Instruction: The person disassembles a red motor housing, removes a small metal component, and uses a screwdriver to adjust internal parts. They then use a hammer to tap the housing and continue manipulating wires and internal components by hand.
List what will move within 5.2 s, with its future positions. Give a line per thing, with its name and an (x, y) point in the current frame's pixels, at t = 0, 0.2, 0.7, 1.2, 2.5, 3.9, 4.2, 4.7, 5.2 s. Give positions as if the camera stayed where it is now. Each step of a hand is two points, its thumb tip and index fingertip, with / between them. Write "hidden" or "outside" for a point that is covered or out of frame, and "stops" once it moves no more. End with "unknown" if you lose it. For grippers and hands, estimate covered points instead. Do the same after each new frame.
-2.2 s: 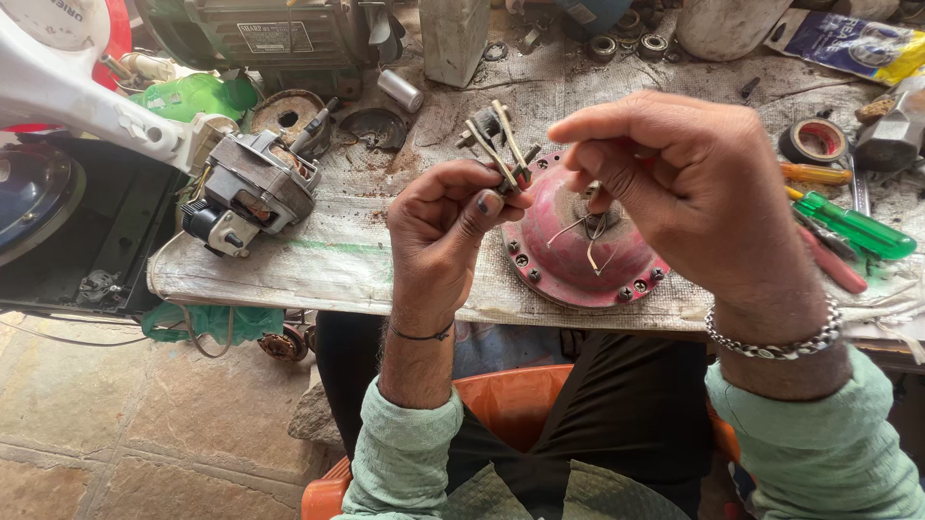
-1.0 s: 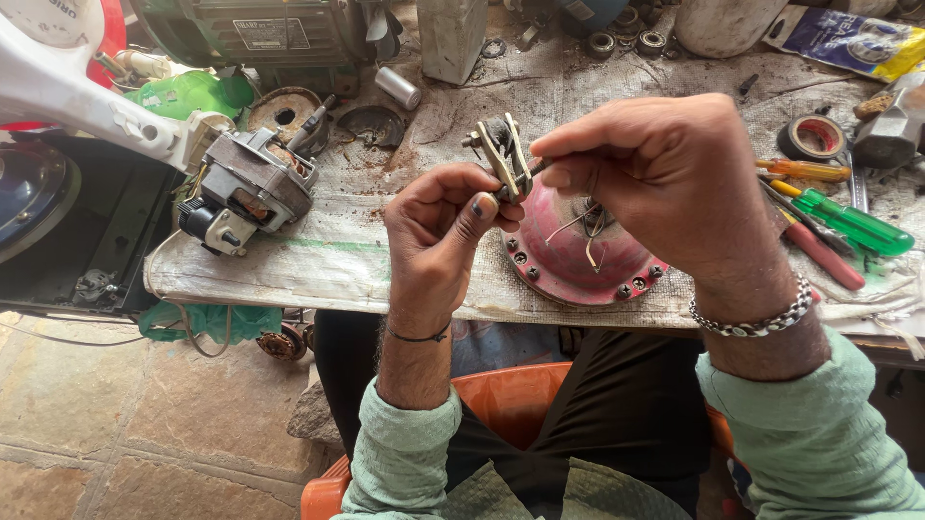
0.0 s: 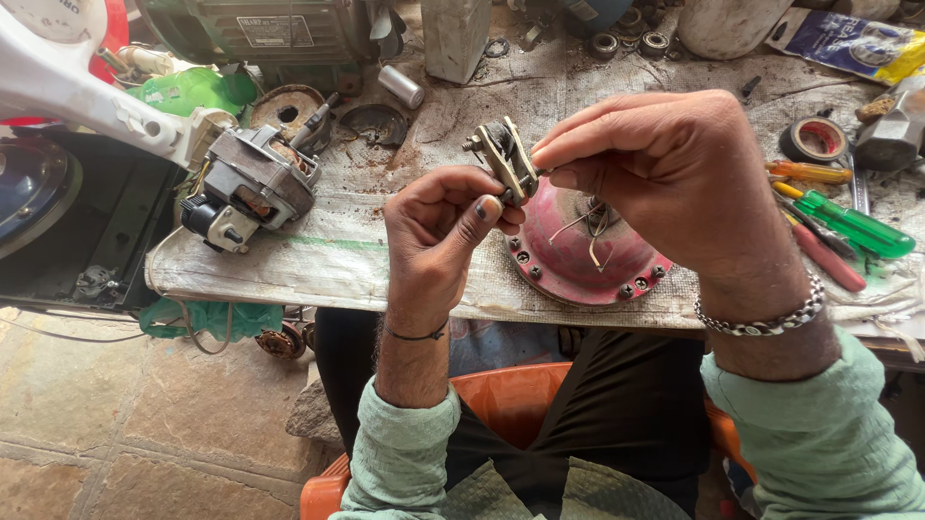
metal shackle bracket with bolts: (504, 159) (505, 159) (510, 158) (494, 159) (470, 175) (396, 181) stops
red motor housing: (590, 235) (590, 235) (590, 235) (590, 235) (590, 235) (627, 230) (630, 224) (615, 222) (614, 223)
small orange screwdriver: (798, 170) (798, 170) (798, 170) (798, 170) (798, 170) (783, 159) (731, 151) (681, 251) (684, 247)
left hand: (495, 203)/(498, 189) (495, 202)/(501, 188) (495, 196)/(506, 184) (484, 204)/(492, 188) (477, 211)/(480, 197) (657, 197)/(603, 142) (609, 242)/(622, 141) (602, 215)/(607, 154) (607, 211)/(611, 148)
right hand: (556, 171)/(546, 162) (565, 168)/(543, 158) (556, 159)/(548, 156) (519, 158)/(565, 203) (537, 166)/(566, 223) (797, 176)/(812, 156) (743, 173)/(740, 142) (664, 257)/(678, 229) (670, 260)/(683, 231)

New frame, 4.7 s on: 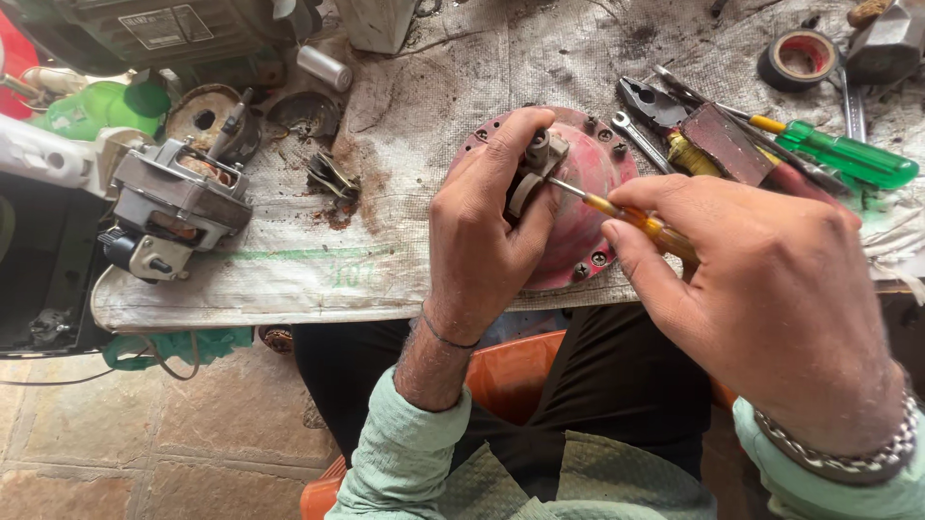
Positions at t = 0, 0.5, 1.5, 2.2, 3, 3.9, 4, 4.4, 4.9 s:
red motor housing: (552, 201) (550, 201) (553, 200) (499, 186) (494, 186) (500, 189) (500, 189) (498, 188) (490, 185)
beige plastic holder with terminal block: (533, 169) (533, 169) (532, 168) (495, 159) (497, 163) (492, 159) stops
small orange screwdriver: (636, 221) (639, 216) (621, 210) (576, 202) (585, 202) (579, 199) (582, 203) (587, 202) (575, 193)
left hand: (549, 188)/(539, 119) (554, 183)/(541, 112) (549, 180)/(538, 108) (503, 169)/(493, 100) (502, 174)/(491, 99) (504, 171)/(476, 88) (504, 169)/(476, 87) (510, 166)/(465, 89) (507, 173)/(476, 157)
right hand: (612, 233)/(627, 197) (620, 235)/(632, 200) (604, 214)/(616, 200) (559, 204)/(559, 183) (570, 213)/(577, 196) (571, 206)/(574, 182) (564, 218)/(565, 181) (586, 210)/(577, 174) (581, 202)/(573, 173)

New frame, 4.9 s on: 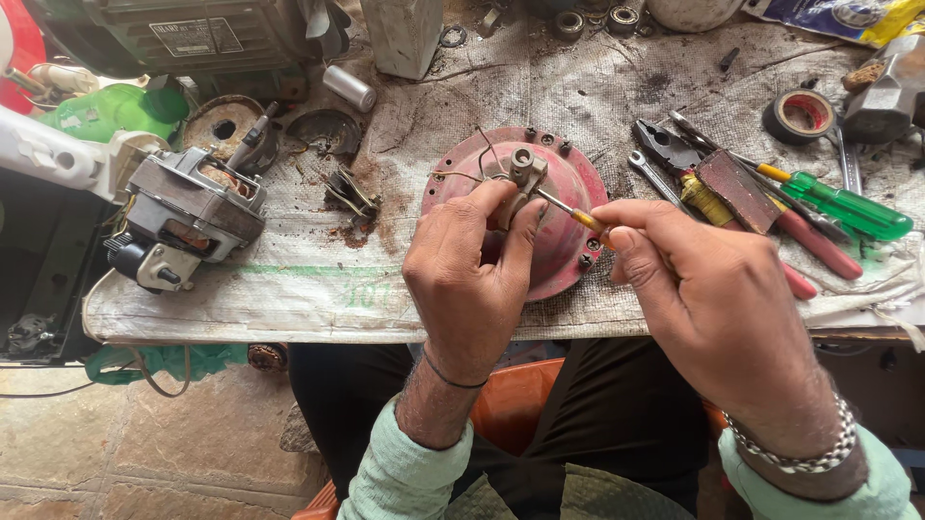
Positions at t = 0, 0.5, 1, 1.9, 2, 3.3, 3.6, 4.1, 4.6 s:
beige plastic holder with terminal block: (520, 188) (522, 188) (524, 197) (425, 265) (423, 270) (330, 210) (334, 220) (342, 237) (342, 237)
small orange screwdriver: (600, 227) (613, 242) (620, 248) (700, 188) (698, 194) (704, 203) (701, 200) (677, 195) (641, 201)
left hand: (538, 204)/(510, 186) (537, 206)/(516, 190) (541, 211)/(520, 195) (416, 284)/(405, 261) (410, 298)/(399, 276) (345, 200)/(326, 194) (349, 225)/(343, 220) (373, 200)/(353, 181) (530, 193)/(525, 129)
right hand: (610, 236)/(600, 208) (601, 256)/(601, 217) (610, 266)/(605, 221) (706, 204)/(684, 160) (706, 212)/(677, 164) (694, 218)/(688, 171) (698, 218)/(690, 171) (677, 211)/(662, 169) (656, 233)/(649, 184)

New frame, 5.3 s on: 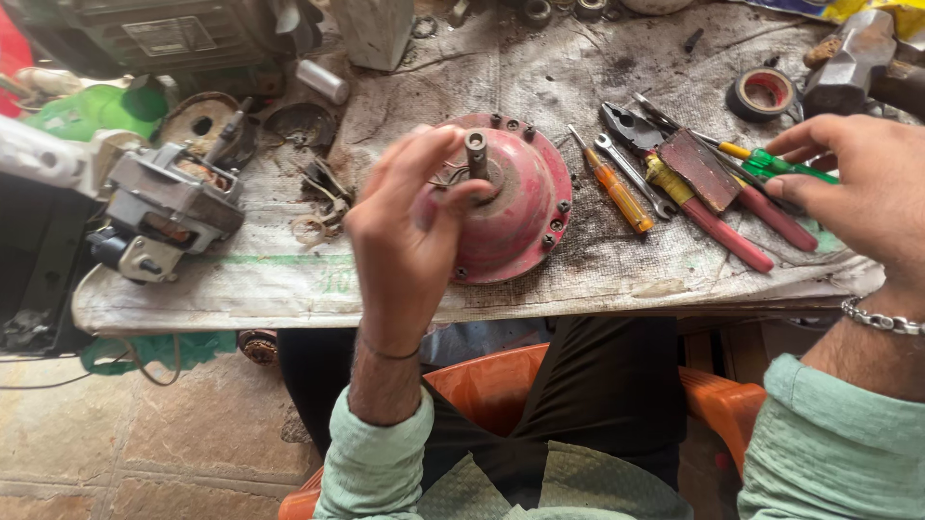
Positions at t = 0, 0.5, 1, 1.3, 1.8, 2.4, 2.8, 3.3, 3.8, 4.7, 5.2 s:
red motor housing: (486, 199) (483, 198) (478, 194) (477, 193) (477, 195) (488, 193) (488, 195) (491, 195) (487, 196) (490, 206) (421, 179)
green-handled screwdriver: (775, 168) (787, 155) (836, 106) (660, 174) (626, 166) (594, 212) (610, 169) (583, 159) (582, 149) (575, 139) (589, 142)
left hand: (478, 179)/(452, 133) (408, 177)/(405, 184) (559, 251)/(549, 187) (550, 253)/(573, 173) (553, 254)/(566, 168) (558, 270)/(397, 125) (548, 271)/(396, 125) (547, 265)/(397, 132) (544, 273)/(390, 121) (510, 144)/(522, 117) (544, 181)/(540, 60)
right hand: (776, 187)/(781, 152) (810, 174)/(835, 138) (814, 138)/(862, 84) (714, 175)/(773, 96) (667, 169)/(749, 73) (785, 107)/(718, 176) (649, 104)/(628, 150) (587, 144)/(642, 33) (571, 167)/(633, 40) (563, 184)/(631, 39) (583, 183)/(651, 49)

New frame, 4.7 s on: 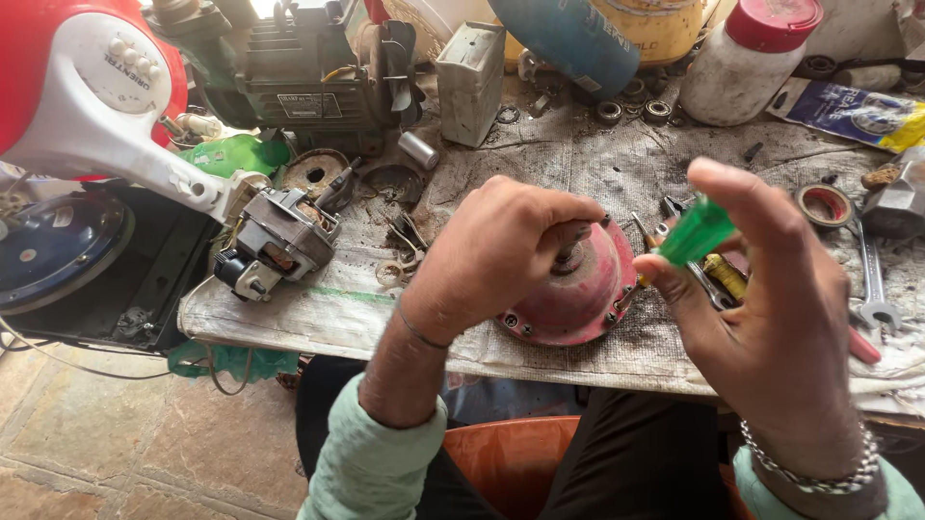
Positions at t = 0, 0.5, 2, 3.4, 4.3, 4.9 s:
red motor housing: (565, 277) (514, 249) (545, 261) (546, 262) (548, 259) (559, 269)
green-handled screwdriver: (679, 247) (690, 245) (695, 238) (699, 244) (689, 246) (705, 248)
left hand: (592, 229)/(603, 208) (621, 264)/(634, 171) (653, 296)/(648, 181) (626, 306)/(649, 207) (618, 323)/(651, 204) (601, 285)/(525, 113)
right hand: (638, 269)/(715, 167) (654, 270)/(729, 173) (658, 259)/(722, 167) (663, 261)/(742, 172) (668, 262)/(749, 169) (673, 261)/(753, 166)

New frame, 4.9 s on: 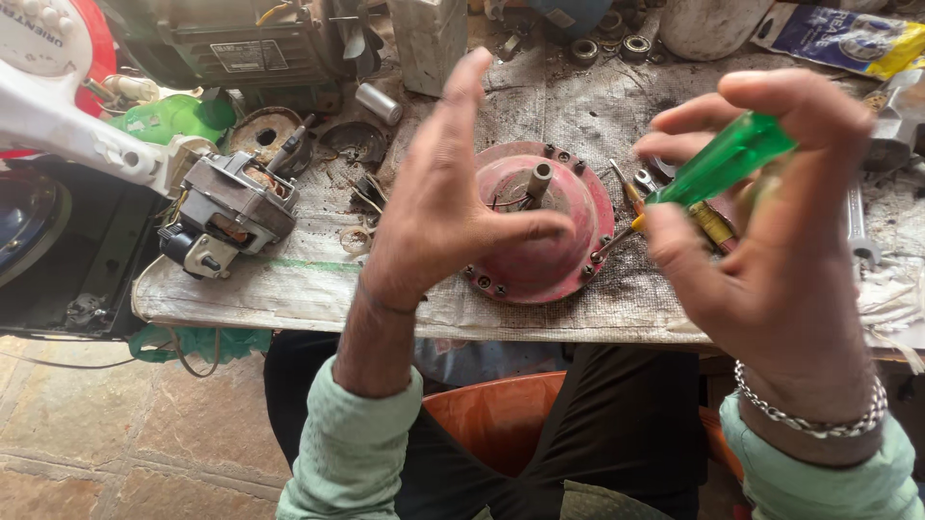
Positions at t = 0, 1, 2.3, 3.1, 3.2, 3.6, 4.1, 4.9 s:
green-handled screwdriver: (684, 188) (635, 215) (627, 250) (627, 235) (625, 233) (641, 233) (636, 231) (630, 234)
left hand: (575, 237)/(485, 46) (518, 324)/(502, 129) (518, 327)/(497, 127) (519, 329)/(502, 131) stops
right hand: (650, 205)/(737, 88) (624, 233)/(706, 121) (662, 243)/(635, 210) (591, 247)/(643, 132) (592, 253)/(641, 144) (619, 263)/(670, 165) (616, 247)/(686, 127) (610, 251)/(671, 156)

